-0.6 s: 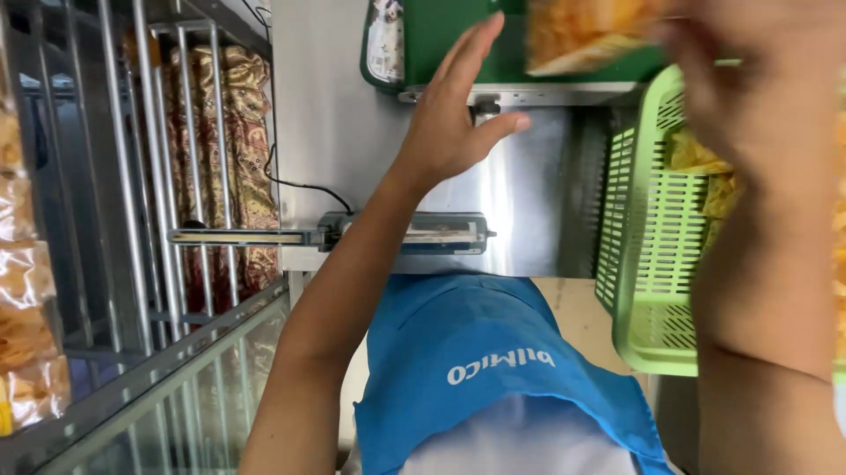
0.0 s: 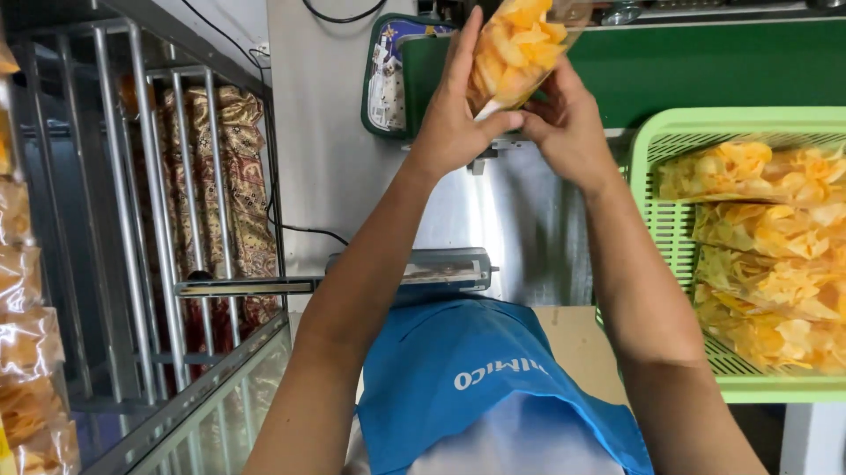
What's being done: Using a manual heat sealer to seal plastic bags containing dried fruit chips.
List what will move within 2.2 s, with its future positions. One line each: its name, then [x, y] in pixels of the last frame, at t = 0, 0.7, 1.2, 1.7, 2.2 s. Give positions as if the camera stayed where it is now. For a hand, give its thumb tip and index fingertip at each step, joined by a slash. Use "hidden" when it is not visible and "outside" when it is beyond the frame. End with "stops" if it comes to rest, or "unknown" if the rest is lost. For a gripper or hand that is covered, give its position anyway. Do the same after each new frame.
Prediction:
clear plastic bag of yellow fruit chips: [520, 53] [521, 61] [530, 94] [526, 107] [524, 117]
left hand: [514, 115]/[472, 13] [540, 130]/[484, 16] [525, 153]/[503, 32] [524, 162]/[505, 41] [525, 169]/[510, 49]
right hand: [514, 118]/[534, 49] [503, 123]/[544, 36] [599, 55]/[634, 0] [568, 73]/outside [547, 74]/[554, 46]

